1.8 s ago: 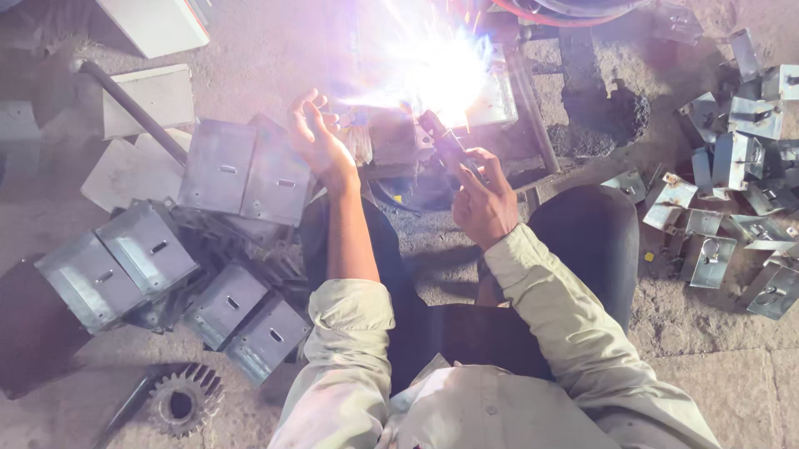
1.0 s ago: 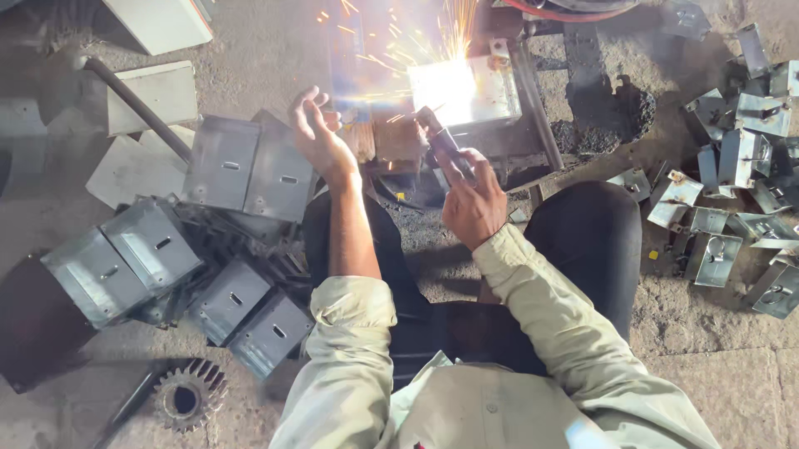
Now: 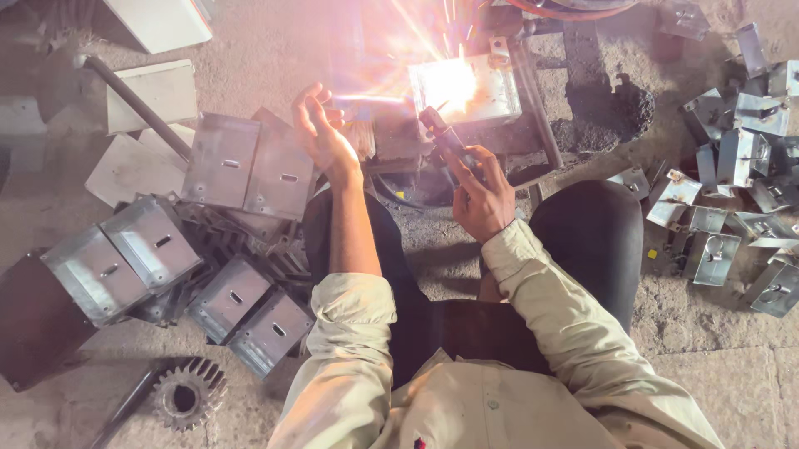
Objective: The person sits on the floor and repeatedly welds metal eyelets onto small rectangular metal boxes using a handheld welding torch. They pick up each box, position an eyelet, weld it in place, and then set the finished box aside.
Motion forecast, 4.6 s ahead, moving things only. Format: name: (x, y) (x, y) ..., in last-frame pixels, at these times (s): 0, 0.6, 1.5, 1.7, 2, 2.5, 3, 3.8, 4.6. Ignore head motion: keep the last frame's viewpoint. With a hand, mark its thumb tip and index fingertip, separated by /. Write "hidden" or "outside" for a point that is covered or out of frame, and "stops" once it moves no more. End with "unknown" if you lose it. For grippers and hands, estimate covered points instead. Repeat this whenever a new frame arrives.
black welding electrode holder: (448, 142) (450, 144) (450, 145) (453, 145) (456, 142) (460, 139) (542, 155) (658, 286) (658, 286)
rectangular metal box with welded eyelet: (466, 91) (466, 91) (466, 91) (466, 91) (466, 91) (466, 91) (466, 91) (467, 112) outside
left hand: (309, 98)/(318, 87) (309, 101)/(317, 87) (308, 98)/(317, 85) (310, 97)/(318, 85) (308, 95)/(318, 82) (306, 97)/(317, 83) (334, 98)/(331, 79) (423, 158)/(395, 60) (683, 221)/(665, 124)
right hand: (469, 186)/(447, 147) (470, 190)/(451, 150) (473, 189)/(455, 151) (475, 189)/(457, 149) (477, 186)/(459, 150) (475, 185)/(462, 144) (532, 196)/(565, 160) (687, 268)/(684, 266) (510, 302)/(507, 296)

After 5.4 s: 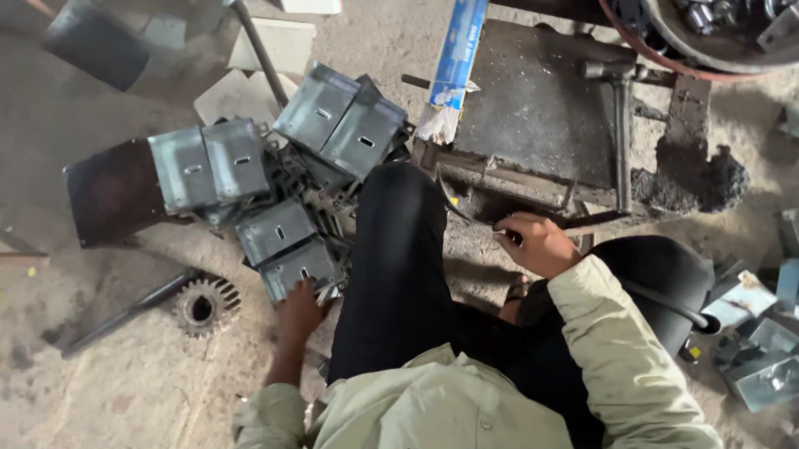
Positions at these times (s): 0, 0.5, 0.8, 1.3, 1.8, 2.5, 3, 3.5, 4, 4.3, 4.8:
rectangular slotted metal box: (303, 272) (307, 237) (325, 170) (526, 127) (593, 175) (587, 192) (584, 188) (581, 184) (581, 184) (581, 184) (558, 170)
metal eyelet with ring: hidden hidden hidden hidden hidden hidden hidden (708, 63) (578, 147) (580, 168) (550, 180)
left hand: (331, 298)/(311, 279) (315, 257)/(306, 258) (300, 176)/(302, 168) (526, 117)/(517, 92) (565, 210)/(590, 209) (576, 176)/(588, 186) (739, 91)/(747, 33) (680, 105)/(679, 66) (584, 120)/(583, 126) (600, 218)/(587, 193) (539, 212)/(547, 207)
right hand: (498, 238)/(500, 227) (546, 230)/(548, 216) (542, 232)/(542, 220) (581, 209)/(578, 201) (732, 205)/(704, 184) (536, 251)/(544, 246) (581, 223)/(590, 215) (613, 202)/(611, 197) (570, 187)/(568, 186) (577, 194)/(569, 181) (575, 173)/(575, 167)

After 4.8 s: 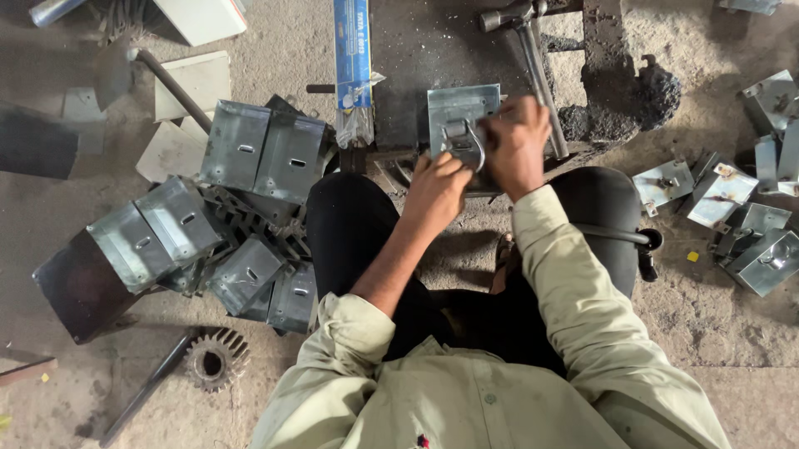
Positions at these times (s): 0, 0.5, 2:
metal-handled hammer: (537, 75) (540, 109) (598, 123)
left hand: (465, 180)/(471, 173) (463, 186)/(474, 177) (502, 150)/(490, 134)
right hand: (486, 130)/(484, 124) (547, 150)/(551, 158) (582, 172)/(609, 131)

